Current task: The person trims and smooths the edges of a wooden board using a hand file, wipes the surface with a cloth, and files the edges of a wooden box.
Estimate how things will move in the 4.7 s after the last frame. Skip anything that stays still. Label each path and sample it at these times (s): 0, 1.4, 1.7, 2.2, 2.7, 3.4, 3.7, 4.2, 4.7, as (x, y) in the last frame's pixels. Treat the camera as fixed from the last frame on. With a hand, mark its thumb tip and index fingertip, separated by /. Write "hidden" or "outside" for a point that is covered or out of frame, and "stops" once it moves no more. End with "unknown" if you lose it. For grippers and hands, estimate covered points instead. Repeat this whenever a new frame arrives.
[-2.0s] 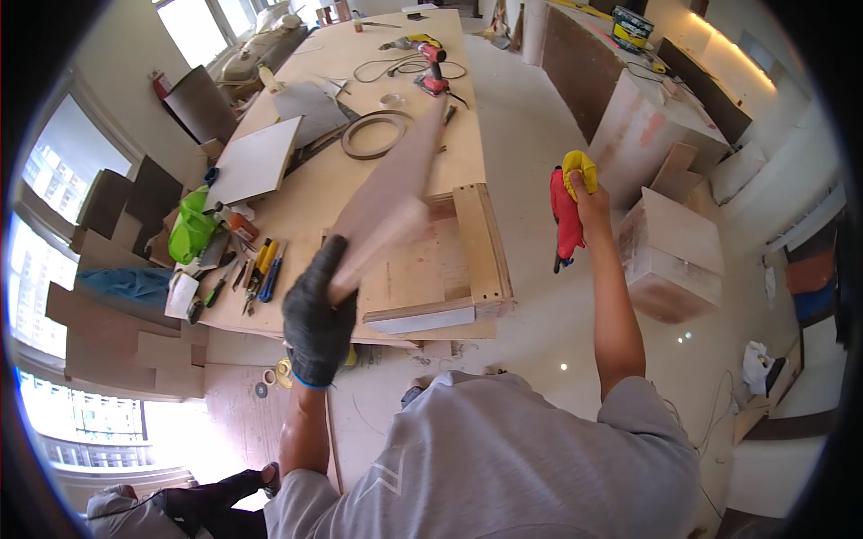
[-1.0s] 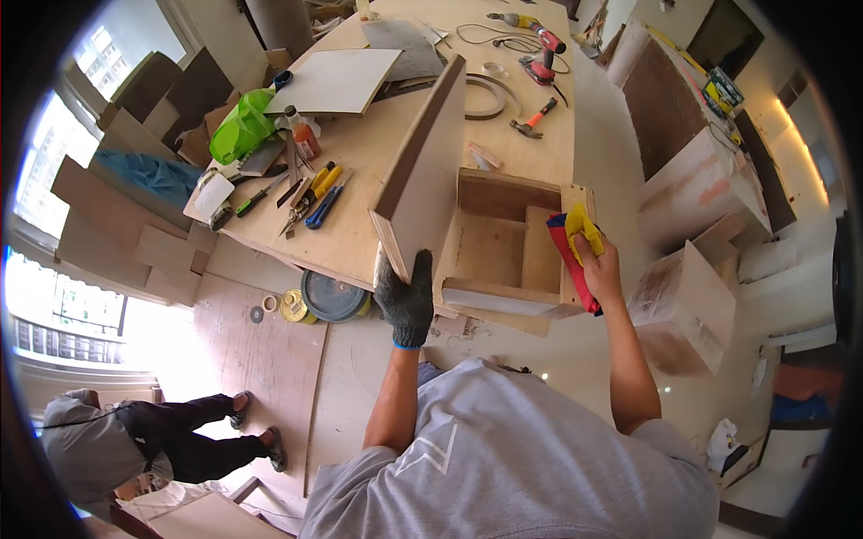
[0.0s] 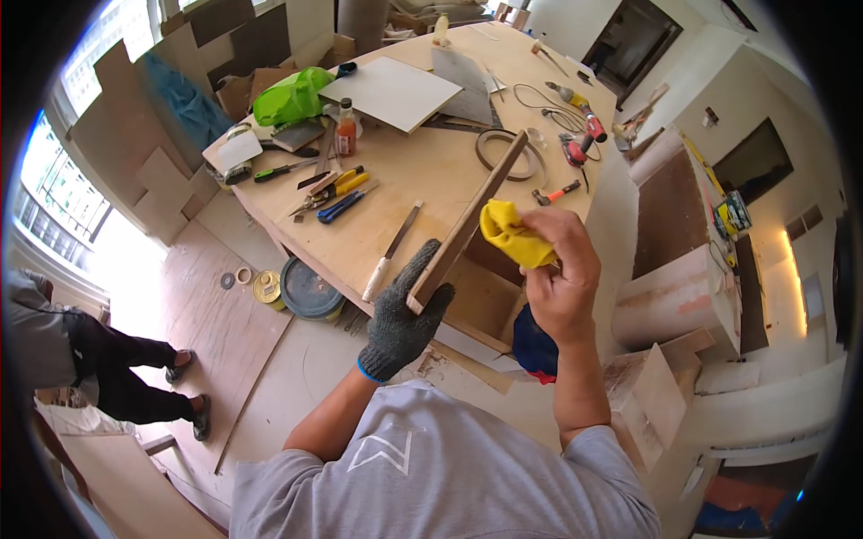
white-faced wooden board: (468, 222) (474, 224) (469, 226) (451, 241) (469, 222) (471, 226) (484, 215) (480, 203) (478, 218)
yellow cloth: (515, 234) (583, 275) (583, 275) (583, 275) (583, 275) (578, 278) (447, 278) (436, 268) (523, 140)
blue and red cloth pad: (535, 344) (550, 329) (550, 317) (478, 176) (585, 198) (555, 334) stops
left hand: (449, 293)/(432, 248) (451, 294)/(434, 251) (449, 293)/(433, 249) (437, 293)/(428, 265) (435, 295)/(421, 267) (443, 295)/(428, 257) (442, 305)/(437, 272) (438, 299)/(428, 267) (439, 300)/(424, 275)
right hand: (532, 246)/(532, 217) (531, 357)/(557, 327) (552, 338)/(559, 331) (464, 227)/(460, 194) (582, 232)/(582, 212) (588, 262)/(589, 259) (482, 280)/(478, 265) (446, 257)/(446, 247) (534, 132)/(535, 127)

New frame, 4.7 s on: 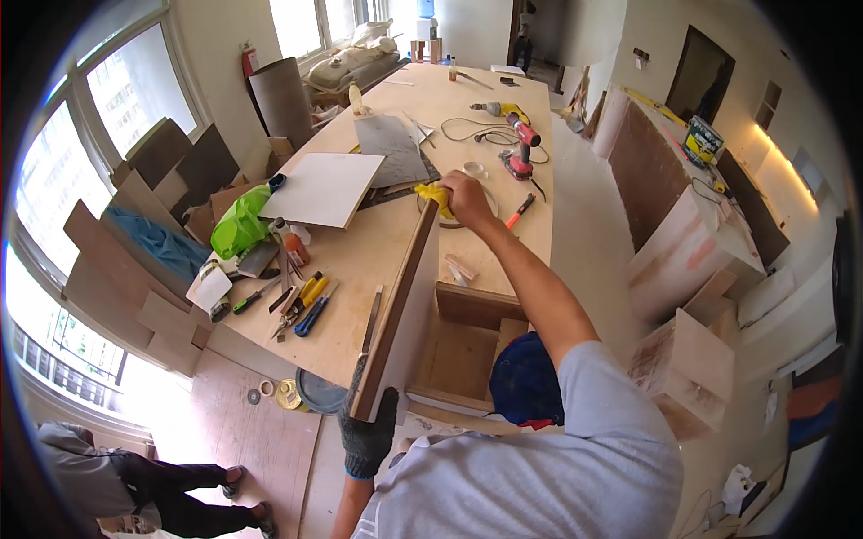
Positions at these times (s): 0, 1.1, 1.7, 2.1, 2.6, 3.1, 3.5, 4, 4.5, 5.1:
white-faced wooden board: (402, 307) (401, 304) (381, 322) (381, 326) (388, 318) (389, 312) (392, 309) (395, 309) (394, 310) (393, 318)
yellow cloth: (434, 198) (436, 235) (420, 277) (411, 412) (407, 397) (435, 312) (453, 257) (440, 244) (462, 252) (476, 337)
left hand: (389, 396)/(372, 376) (385, 393)/(371, 383) (382, 389)/(358, 362) (386, 396)/(360, 359) (387, 395)/(368, 365) (384, 390)/(361, 364) (383, 392)/(364, 371) (382, 394)/(366, 376) (381, 396)/(355, 374) (416, 329)/(379, 310)
right hand: (439, 187)/(439, 182) (433, 200)/(428, 194) (420, 266)/(403, 251) (408, 383)/(350, 376) (395, 382)/(344, 382) (426, 267)/(386, 251) (446, 198)/(435, 183) (424, 194)/(420, 202) (456, 215)/(451, 218) (519, 321)/(510, 304)

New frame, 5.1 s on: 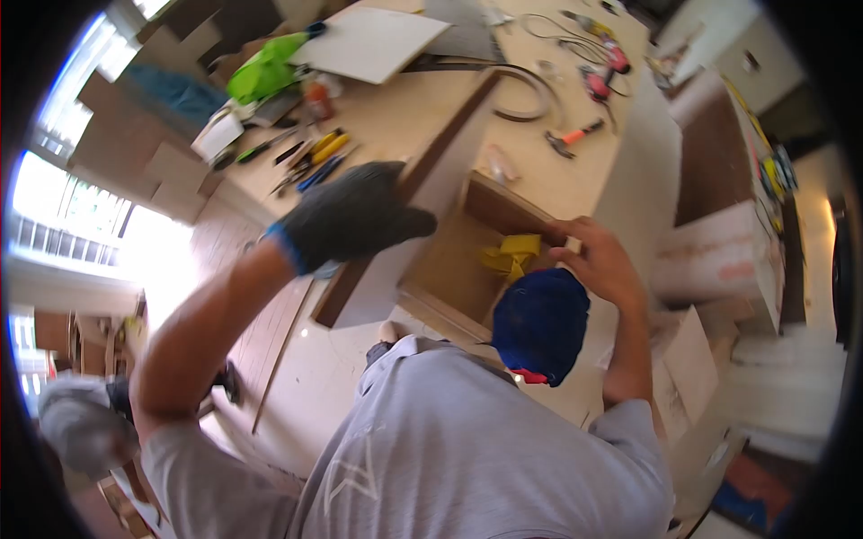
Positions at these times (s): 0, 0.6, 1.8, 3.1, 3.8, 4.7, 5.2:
white-faced wooden board: (405, 202) (176, 211) (346, 199) (268, 202) (263, 206) (268, 203) (259, 209)
hand file with white handle: hidden (378, 214) (451, 223) (454, 239) (454, 247) (500, 231) (469, 257)
left hand: (430, 225)/(390, 187) (140, 262)/(134, 253) (332, 187)/(337, 155) (426, 179)/(420, 159) (426, 182)/(421, 165) (425, 177)/(420, 160) (419, 178)/(427, 156)
right hand: (555, 254)/(552, 229) (345, 243)/(363, 230) (480, 283)/(483, 235) (446, 270)/(447, 229) (442, 284)/(449, 236) (487, 271)/(496, 231) (472, 290)/(470, 245)

